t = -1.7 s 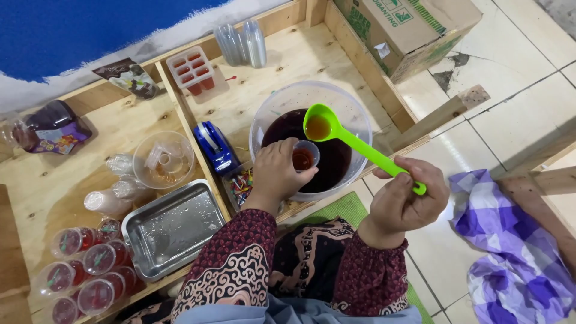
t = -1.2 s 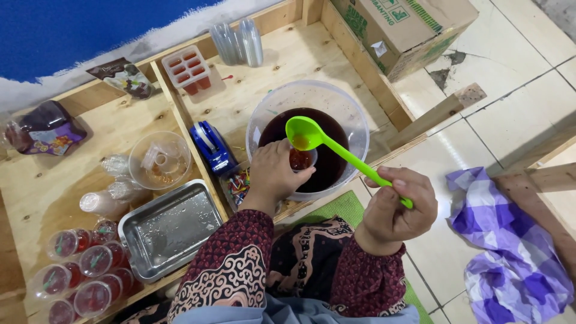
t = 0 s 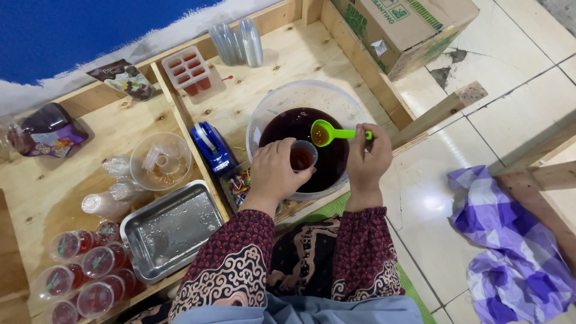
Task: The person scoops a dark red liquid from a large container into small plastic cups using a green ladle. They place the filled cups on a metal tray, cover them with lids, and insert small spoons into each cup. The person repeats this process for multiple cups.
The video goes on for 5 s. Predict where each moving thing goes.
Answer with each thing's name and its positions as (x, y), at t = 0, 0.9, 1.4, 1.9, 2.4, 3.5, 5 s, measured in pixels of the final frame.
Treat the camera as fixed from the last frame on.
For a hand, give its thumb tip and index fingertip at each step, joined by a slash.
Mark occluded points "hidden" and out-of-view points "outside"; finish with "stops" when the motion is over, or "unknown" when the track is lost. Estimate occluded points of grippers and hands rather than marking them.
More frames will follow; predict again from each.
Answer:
green plastic ladle: (338, 134) (355, 139) (349, 143) (346, 144) (341, 133) (351, 128) (348, 131)
right hand: (362, 129)/(364, 127) (423, 169)/(426, 167) (412, 183)/(420, 179) (405, 176)/(411, 173) (369, 136)/(371, 134) (404, 146)/(407, 142) (402, 148)/(407, 145)

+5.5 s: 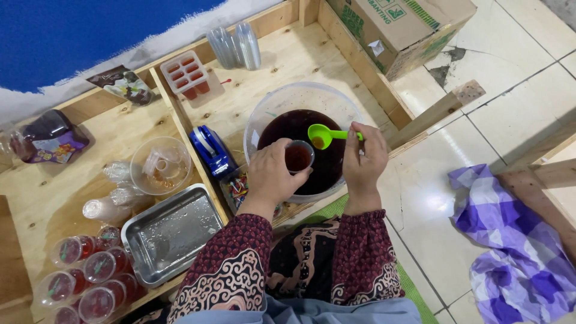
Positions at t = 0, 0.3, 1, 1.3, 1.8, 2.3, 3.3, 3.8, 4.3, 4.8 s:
green plastic ladle: (334, 135) (335, 134) (349, 135) (348, 140) (345, 144) (343, 132) (303, 149) (309, 146) stops
small clear plastic cup: (298, 157) (297, 156) (298, 156) (298, 157) (298, 157) (298, 159) (239, 211) (188, 272) (162, 288) (169, 247)
left hand: (311, 170)/(290, 143) (310, 169)/(288, 142) (311, 171)/(287, 146) (311, 170)/(286, 142) (312, 171)/(286, 140) (311, 173)/(286, 138) (263, 228)/(222, 182) (208, 283)/(169, 247) (177, 298)/(144, 264) (181, 254)/(155, 231)
right hand: (352, 130)/(350, 123) (366, 131)/(366, 123) (413, 158)/(418, 151) (422, 174)/(424, 167) (421, 188)/(425, 181) (393, 141)/(397, 136) (342, 160)/(353, 154) (219, 244)/(215, 230) (199, 253)/(196, 243) (200, 234)/(196, 226)

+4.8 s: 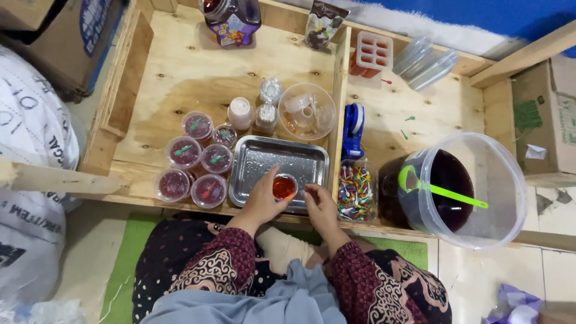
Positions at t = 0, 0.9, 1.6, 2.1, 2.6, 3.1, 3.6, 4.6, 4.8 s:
left hand: (291, 202)/(279, 166) (288, 193)/(289, 161) (289, 193)/(293, 164) (290, 192)/(293, 167) (291, 198)/(292, 175) (283, 208)/(279, 182) (257, 155)/(250, 140) (279, 156)/(276, 142) (282, 157)/(277, 139)
right hand: (305, 194)/(306, 185) (301, 191)/(298, 179) (298, 190)/(304, 172) (296, 192)/(296, 174) (297, 193)/(297, 189) (288, 204)/(287, 196) (264, 144)/(262, 136) (300, 105)/(299, 102) (300, 111)/(299, 108)

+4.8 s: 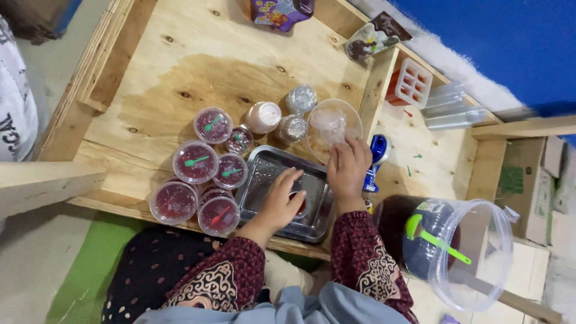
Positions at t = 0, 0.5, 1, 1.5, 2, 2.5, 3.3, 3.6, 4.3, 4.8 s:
clear round plastic lid: (336, 139) (318, 195) (308, 207) (300, 206) stops
left hand: (305, 193)/(302, 171) (302, 199)/(304, 177) (295, 212)/(301, 194) (291, 215)/(295, 195) (286, 213)/(291, 194) (289, 216)/(295, 193) (288, 219)/(295, 195) (289, 214)/(298, 194) (289, 221)/(296, 194) (290, 221)/(297, 194)
right hand: (335, 147)/(336, 145) (336, 202)/(338, 197) (322, 206)/(323, 201) (305, 210)/(314, 197) (299, 218)/(315, 192) (298, 220)/(311, 194) (298, 221)/(310, 195) stops

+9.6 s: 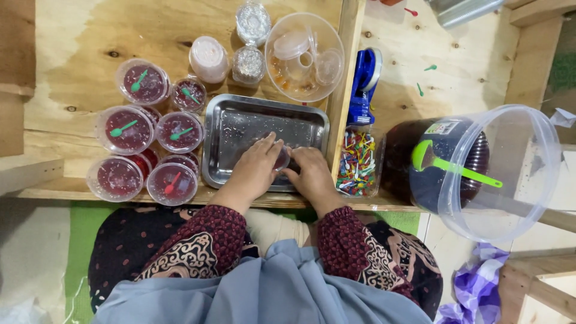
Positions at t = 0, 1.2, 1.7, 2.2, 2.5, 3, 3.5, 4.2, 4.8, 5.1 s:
left hand: (275, 173)/(281, 142) (273, 168)/(269, 136) (268, 164)/(277, 138) (273, 171)/(269, 137) (270, 171)/(272, 136) (271, 169)/(266, 134) (270, 167)/(270, 133) (270, 172)/(270, 139) (317, 228)/(327, 202) (339, 244)/(349, 216)
right hand: (283, 171)/(286, 151) (282, 165)/(286, 143) (282, 170)/(287, 154) (281, 169)/(283, 141) (279, 168)/(283, 143) (285, 162)/(285, 139) (282, 163)/(283, 145) (281, 169)/(284, 148) (367, 210)/(372, 195) (373, 196)/(374, 182)

